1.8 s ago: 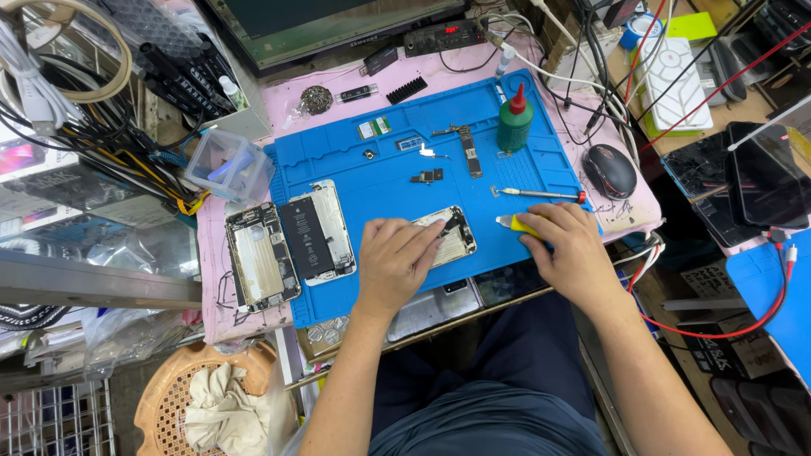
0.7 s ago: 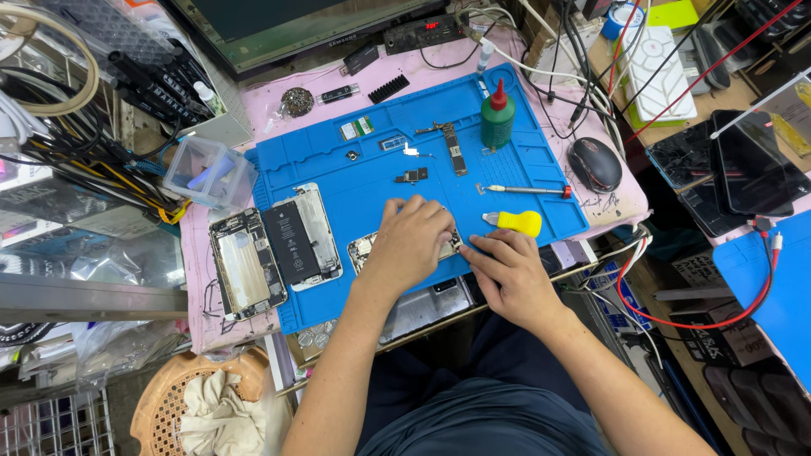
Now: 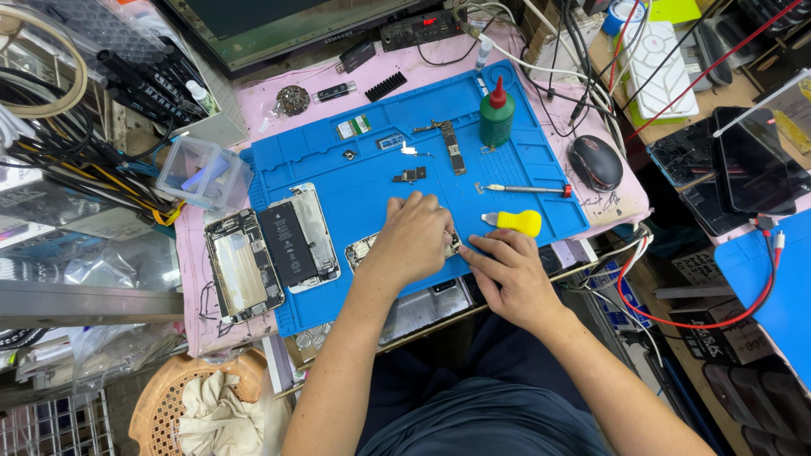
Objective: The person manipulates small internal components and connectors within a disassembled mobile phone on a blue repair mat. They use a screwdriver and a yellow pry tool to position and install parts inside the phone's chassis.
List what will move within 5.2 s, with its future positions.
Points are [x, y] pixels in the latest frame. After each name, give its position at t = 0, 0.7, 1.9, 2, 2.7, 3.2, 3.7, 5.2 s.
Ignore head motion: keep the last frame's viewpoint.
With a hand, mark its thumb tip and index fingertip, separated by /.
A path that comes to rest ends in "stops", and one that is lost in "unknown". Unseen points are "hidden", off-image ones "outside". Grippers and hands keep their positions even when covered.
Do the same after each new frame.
black charging port flex cable: [452, 238] [450, 238] [435, 230] [435, 230] [435, 230] [435, 230] [435, 230] [436, 239]
left hand: [445, 238]/[445, 240] [447, 239]/[445, 238] [430, 281]/[419, 209] [429, 281]/[417, 209] [426, 277]/[417, 221] [426, 275]/[412, 220] [425, 278]/[408, 222] [434, 248]/[433, 231]
right hand: [476, 272]/[461, 250] [476, 272]/[462, 251] [475, 269]/[463, 251] [476, 271]/[463, 253] [453, 254]/[461, 244] [464, 249]/[466, 247] stops

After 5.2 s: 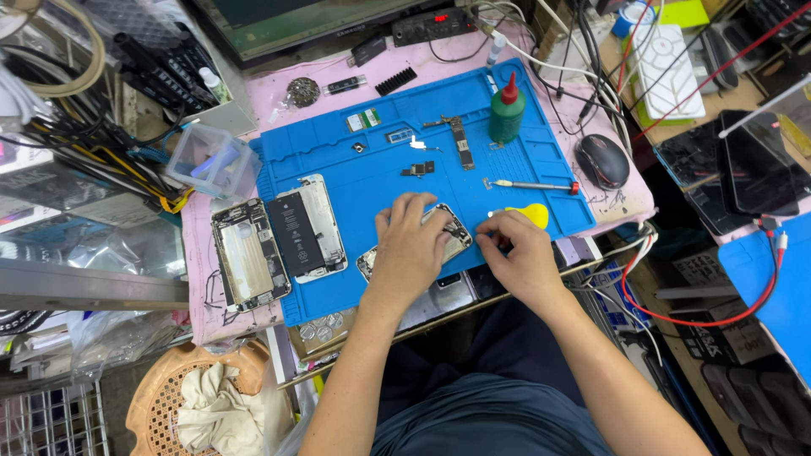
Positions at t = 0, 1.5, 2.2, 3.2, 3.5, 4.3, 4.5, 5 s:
empty silver phone chassis: [416, 246] [406, 250] [407, 251] [421, 248] [425, 254] [431, 257] stops
yellow pry tool: [526, 215] [526, 215] [526, 215] [523, 214] [524, 218] [494, 253] [496, 257] [492, 249]
left hand: [449, 237]/[449, 220] [458, 223]/[447, 198] [457, 222]/[445, 200] [434, 274]/[406, 219] [436, 282]/[414, 223] stops
right hand: [480, 239]/[479, 230] [464, 235]/[472, 237] [471, 242]/[478, 237] [533, 218]/[535, 205] [530, 233]/[532, 204] [486, 268]/[492, 235] [490, 272]/[496, 240] [484, 264]/[485, 236]

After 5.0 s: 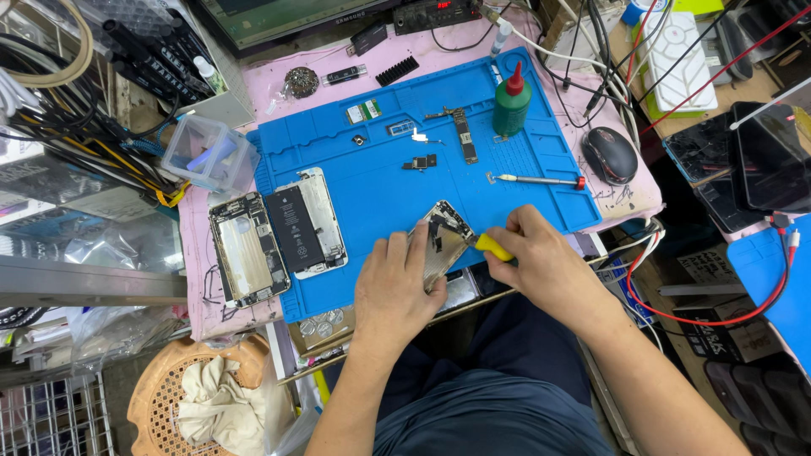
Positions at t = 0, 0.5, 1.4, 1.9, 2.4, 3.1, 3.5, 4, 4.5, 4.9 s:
empty silver phone chassis: [433, 253] [430, 254] [434, 260] [433, 253] [434, 251] [431, 252] [431, 252] [426, 252] [445, 267] [446, 278]
yellow pry tool: [493, 247] [487, 254] [491, 251] [527, 210] [531, 213] stops
black charging port flex cable: [445, 223] [445, 223] [445, 223] [445, 223] [444, 222] [445, 162] [435, 165] stops
left hand: [438, 281]/[419, 221] [443, 280]/[414, 223] [451, 282]/[415, 229] [447, 280]/[413, 226] [433, 235]/[422, 200] [432, 164]/[428, 149] [426, 203]/[415, 175] [427, 295]/[407, 222] [425, 316]/[418, 234] [424, 326]/[418, 245]
right hand: [485, 263]/[487, 233] [478, 273]/[488, 237] [477, 263]/[467, 226] [527, 220]/[511, 184] [528, 223]/[523, 197] [527, 222]/[520, 198] [529, 222]/[524, 199] [524, 223]/[519, 200] [500, 265]/[493, 225] [498, 264]/[484, 254]

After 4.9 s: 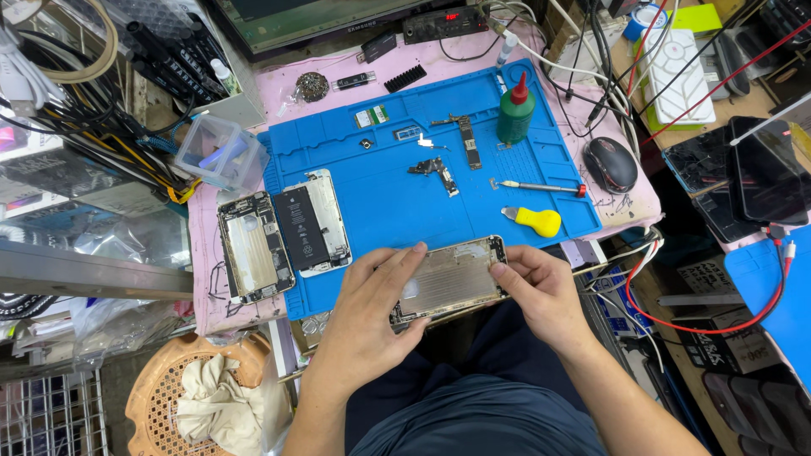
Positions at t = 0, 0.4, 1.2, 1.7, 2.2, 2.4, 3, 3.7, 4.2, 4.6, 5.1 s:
empty silver phone chassis: [447, 280] [444, 270] [452, 258] [445, 259] [454, 311] [455, 316] [458, 315] [459, 324] [462, 319] [463, 272] [431, 247]
left hand: [425, 326]/[421, 245] [423, 315]/[376, 231] [416, 305]/[372, 233] [412, 273]/[382, 229] [427, 287]/[421, 246] [429, 291]/[423, 250] [432, 295]/[419, 263] [427, 297]/[419, 274] [431, 295]/[418, 268] [475, 328]/[421, 252] [420, 284]/[419, 225]
right hand: [498, 267]/[485, 257] [503, 265]/[490, 254] [506, 255]/[494, 242] [482, 286]/[483, 273] [482, 306]/[471, 294] [492, 297]/[479, 280] [499, 288]/[495, 270] [499, 299]/[503, 285] [500, 293]/[499, 278] [495, 275]/[505, 246] [549, 198]/[545, 185]

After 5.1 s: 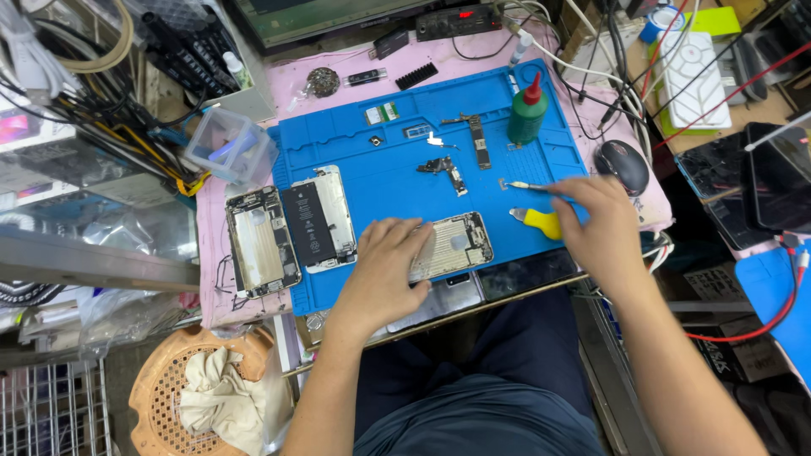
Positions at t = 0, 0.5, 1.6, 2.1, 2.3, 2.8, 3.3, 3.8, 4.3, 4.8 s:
red-capped screwdriver: [547, 189] hidden hidden [557, 172] [563, 169] [516, 209] [509, 204] [485, 190] [477, 200] [478, 202]
left hand: [426, 286]/[426, 227] [430, 288]/[424, 233] [429, 287]/[424, 238] [429, 286]/[425, 237] [430, 290]/[430, 239] [428, 289]/[429, 245] unknown
right hand: [556, 202]/[553, 188] [514, 212]/[502, 187] [515, 211]/[498, 175] [555, 157]/[547, 143] [560, 159]/[568, 138] [523, 223]/[513, 212] [510, 218]/[500, 211] [480, 205]/[456, 177] [470, 211]/[461, 198] [482, 226]/[463, 209]

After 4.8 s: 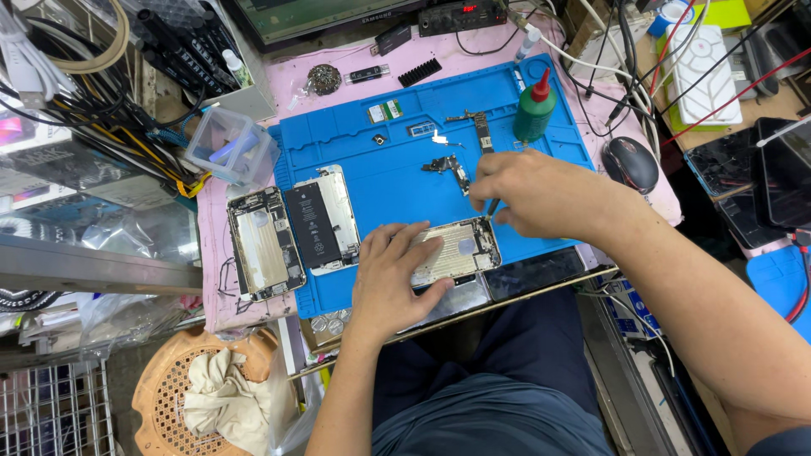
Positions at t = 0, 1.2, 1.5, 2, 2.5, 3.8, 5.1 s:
red-capped screwdriver: [493, 203] [520, 182] [530, 203] [524, 215] [540, 220] [528, 200] [496, 204]
right hand: [496, 227]/[476, 209] [514, 195]/[515, 186] [528, 214]/[514, 204] [529, 230]/[487, 202] [547, 234]/[515, 214] [519, 214]/[518, 202] [495, 209]/[461, 187]

